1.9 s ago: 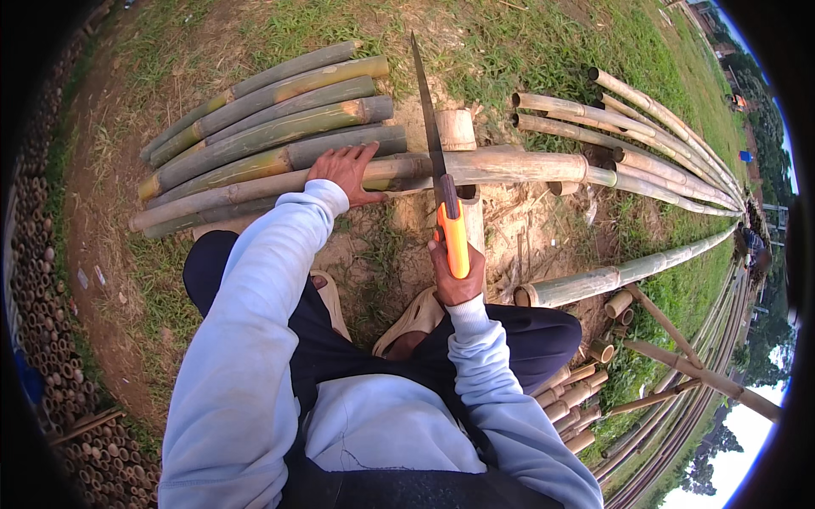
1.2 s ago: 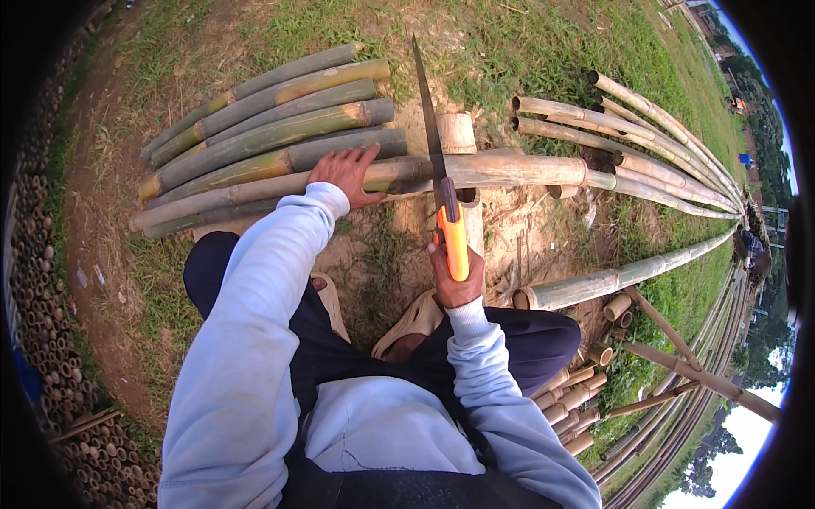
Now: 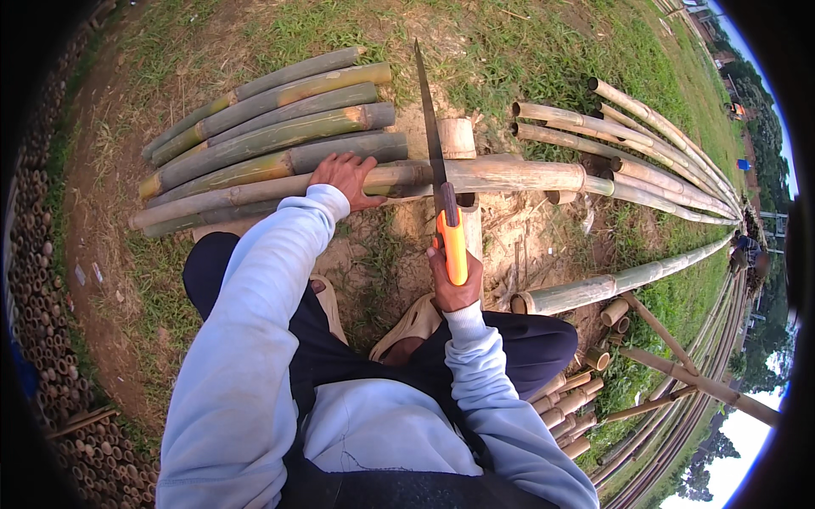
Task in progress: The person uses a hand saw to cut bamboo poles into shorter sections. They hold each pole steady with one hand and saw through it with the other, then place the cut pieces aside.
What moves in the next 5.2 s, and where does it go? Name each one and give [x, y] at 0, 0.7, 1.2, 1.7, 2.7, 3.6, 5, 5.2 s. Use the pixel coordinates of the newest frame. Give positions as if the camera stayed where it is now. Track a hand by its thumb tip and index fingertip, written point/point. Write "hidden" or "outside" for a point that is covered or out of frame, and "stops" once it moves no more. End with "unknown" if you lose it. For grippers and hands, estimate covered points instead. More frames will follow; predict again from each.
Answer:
hand saw with orange handle: [443, 186] [442, 185] [442, 185] [442, 184] [442, 184] [442, 184] [446, 236] [452, 308]
right hand: [430, 252]/[434, 252] [430, 253]/[436, 248] [430, 253]/[436, 251] [425, 253]/[436, 255] [428, 252]/[439, 266] [428, 250]/[434, 251] [437, 311]/[439, 315] [448, 378]/[451, 373]

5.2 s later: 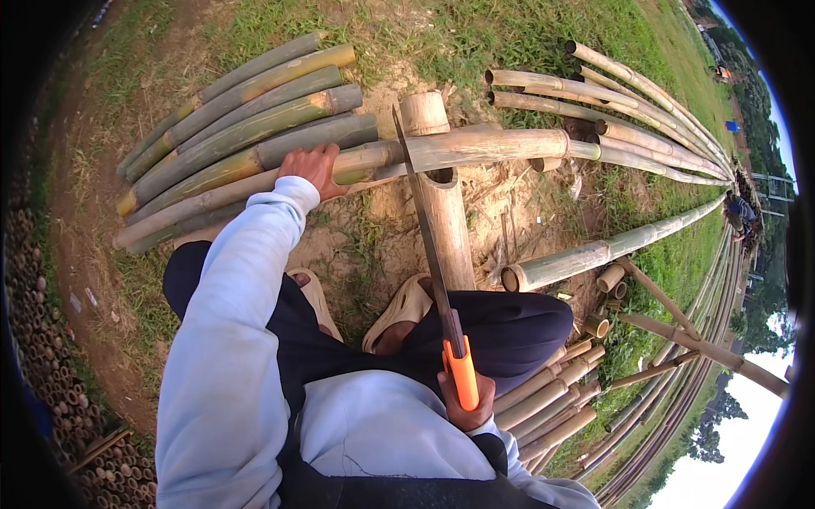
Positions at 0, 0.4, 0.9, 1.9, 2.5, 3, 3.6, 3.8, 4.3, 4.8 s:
hand saw with orange handle: [441, 290] [432, 242] [418, 176] [435, 259] [443, 282] [443, 276] [447, 294] [424, 173] stops
thick green bamboo pole: [357, 160] [360, 157] [354, 155] [367, 156] [366, 157] [368, 157] [367, 158] [375, 155] stops
thin bamboo measuring stick: [247, 188] [248, 185] [244, 188] [327, 241] stops
left hand: [347, 187]/[330, 155] [346, 186]/[332, 153] [347, 187]/[332, 134] [352, 179]/[346, 147] [352, 177]/[345, 148] [352, 178]/[345, 145] [352, 180]/[344, 148] [359, 177]/[351, 145] stops
right hand: [442, 364]/[444, 358] [429, 316]/[433, 314] [416, 247]/[422, 252] [434, 330]/[438, 329] [442, 351]/[447, 343] [444, 344]/[449, 335] [449, 361]/[453, 347] [422, 264]/[428, 268] [423, 274]/[430, 280] [422, 260]/[427, 264]

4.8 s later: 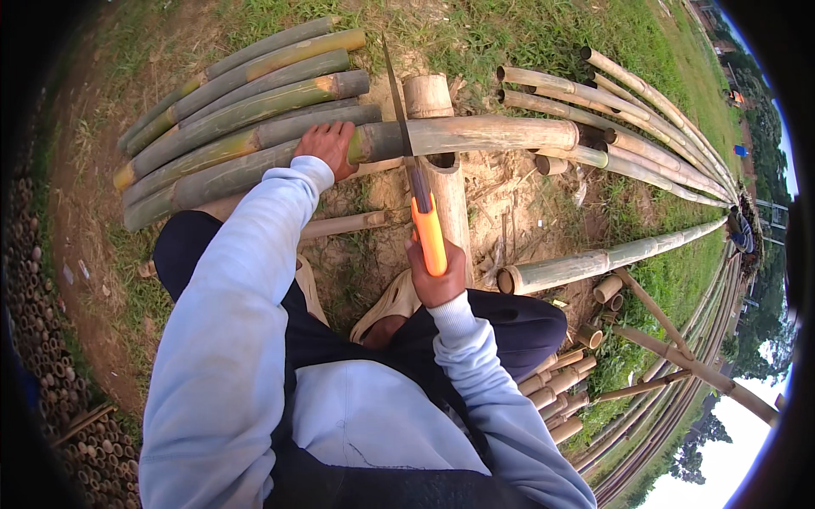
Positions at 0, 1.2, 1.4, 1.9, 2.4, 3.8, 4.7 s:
hand saw with orange handle: [414, 168] [418, 211] [432, 271] [429, 263] [428, 255] [427, 275] [406, 179]
right hand: [409, 252]/[415, 256] [417, 289]/[424, 288] [431, 331]/[436, 315] [429, 329]/[433, 315] [425, 319]/[432, 312] [428, 339]/[433, 321] [407, 255]/[414, 250]

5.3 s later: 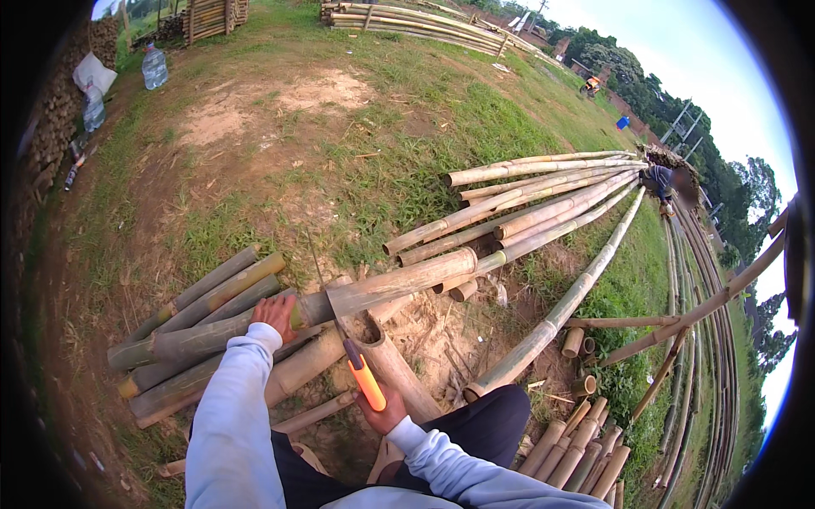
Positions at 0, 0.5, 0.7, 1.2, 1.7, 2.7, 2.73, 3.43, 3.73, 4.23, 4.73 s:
hand saw with orange handle: [344, 333] [356, 351] [366, 359] [364, 367] [359, 373] [358, 365] [357, 367] [403, 419] [375, 375] [368, 370] [382, 394]
thick green bamboo pole: [306, 310] [317, 322] [319, 337] [316, 348] [314, 349] [319, 349] [316, 350] [322, 350] [320, 347] stops
left hand: [297, 334]/[292, 306] [304, 343]/[297, 313] [311, 361]/[301, 332] [309, 369]/[298, 339] [313, 370]/[299, 345] [312, 371]/[301, 346] [312, 370]/[301, 345] [321, 368]/[306, 344] [319, 372]/[306, 346] stops
right hand: [357, 396]/[364, 393] [367, 409]/[373, 406] [382, 412]/[386, 410] [380, 418]/[387, 418] [377, 426]/[385, 427] [386, 426]/[392, 427] [379, 421]/[387, 422] [427, 468]/[426, 454] [395, 423]/[401, 423] [388, 418]/[392, 413] [405, 442]/[408, 435]

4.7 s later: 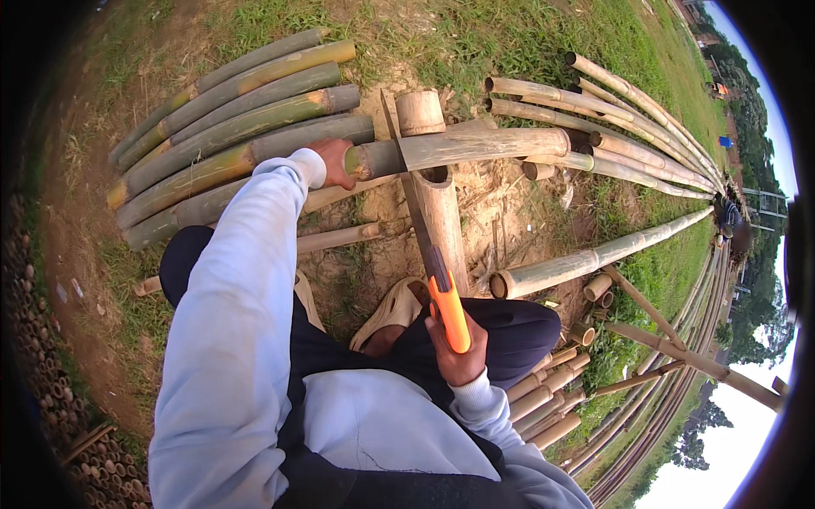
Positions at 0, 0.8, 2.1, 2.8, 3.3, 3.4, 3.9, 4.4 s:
hand saw with orange handle: [428, 248] [415, 195] [424, 243] [421, 236] [427, 255] [413, 216] [413, 198] [423, 254]
right hand: [429, 319]/[436, 310] [410, 269]/[416, 267] [429, 315]/[435, 309] [424, 311]/[430, 299] [430, 323]/[436, 310] [415, 290]/[421, 292] [413, 276]/[419, 278] [428, 322]/[432, 319]

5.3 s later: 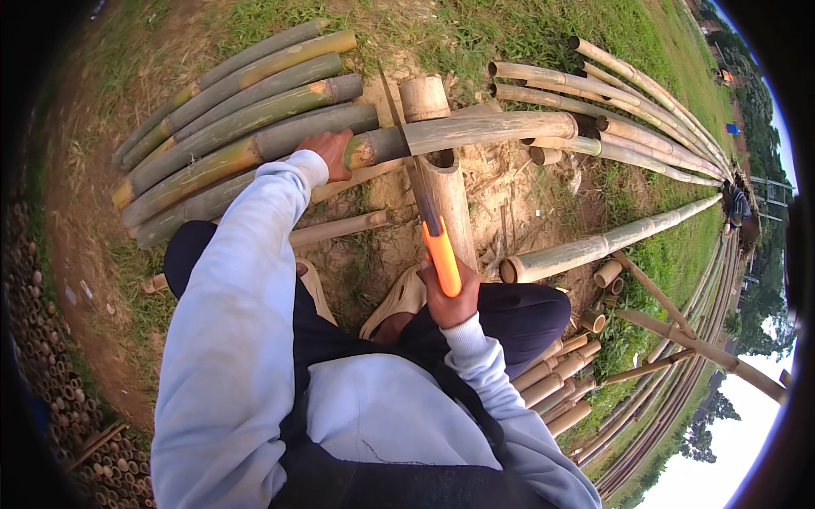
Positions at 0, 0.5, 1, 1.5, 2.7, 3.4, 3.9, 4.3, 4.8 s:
hand saw with orange handle: [423, 197] [420, 196] [415, 180] [420, 201] [491, 160] [343, 148] [351, 145] [346, 138] [335, 130]
thick green bamboo pole: [359, 150] [357, 146] [350, 146] [285, 167] [263, 89] [262, 68] stops
short tan bamboo section: hidden [488, 136] [486, 140] [487, 146] [487, 146] [487, 146] [488, 152] [491, 148] [541, 166]
left hand: [344, 177]/[341, 144] [344, 170]/[345, 133] [341, 168]/[340, 132] [344, 168]/[345, 128] [313, 92]/[307, 56] [337, 200]/[333, 203] [344, 197]/[343, 195] [338, 185]/[340, 183] [332, 178]/[331, 175]
right hand: [424, 265]/[430, 266] [421, 268]/[429, 271] [416, 254]/[424, 257] [421, 269]/[426, 258] [462, 256]/[472, 244] [354, 254]/[353, 220] [456, 120]/[460, 149] [455, 125]/[452, 142] [531, 147]/[520, 151]

